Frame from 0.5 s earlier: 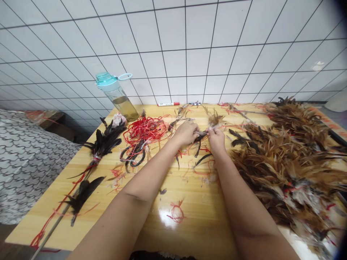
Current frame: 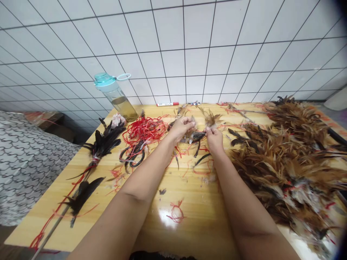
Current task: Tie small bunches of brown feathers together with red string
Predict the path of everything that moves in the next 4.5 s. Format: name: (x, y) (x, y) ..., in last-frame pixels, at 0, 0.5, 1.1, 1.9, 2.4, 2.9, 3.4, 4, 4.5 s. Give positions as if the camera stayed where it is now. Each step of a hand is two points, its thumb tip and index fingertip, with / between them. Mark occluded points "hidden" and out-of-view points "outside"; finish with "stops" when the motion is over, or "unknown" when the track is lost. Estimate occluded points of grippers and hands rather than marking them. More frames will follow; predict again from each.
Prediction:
small bunch of brown feathers: (210, 121) (206, 122) (206, 122) (208, 121) (206, 121) (202, 123) (205, 123) (205, 123) (195, 125)
left hand: (197, 123)/(193, 125) (200, 125)/(195, 127) (194, 127)/(192, 128) (189, 137)/(189, 136) (196, 129)/(191, 127) unknown
right hand: (206, 126)/(204, 131) (202, 129)/(199, 132) (201, 129)/(200, 132) (205, 128)/(202, 131) (202, 128)/(200, 132) (196, 130)/(196, 133) (201, 128)/(199, 132) (200, 128)/(198, 133) (191, 133)/(191, 137)

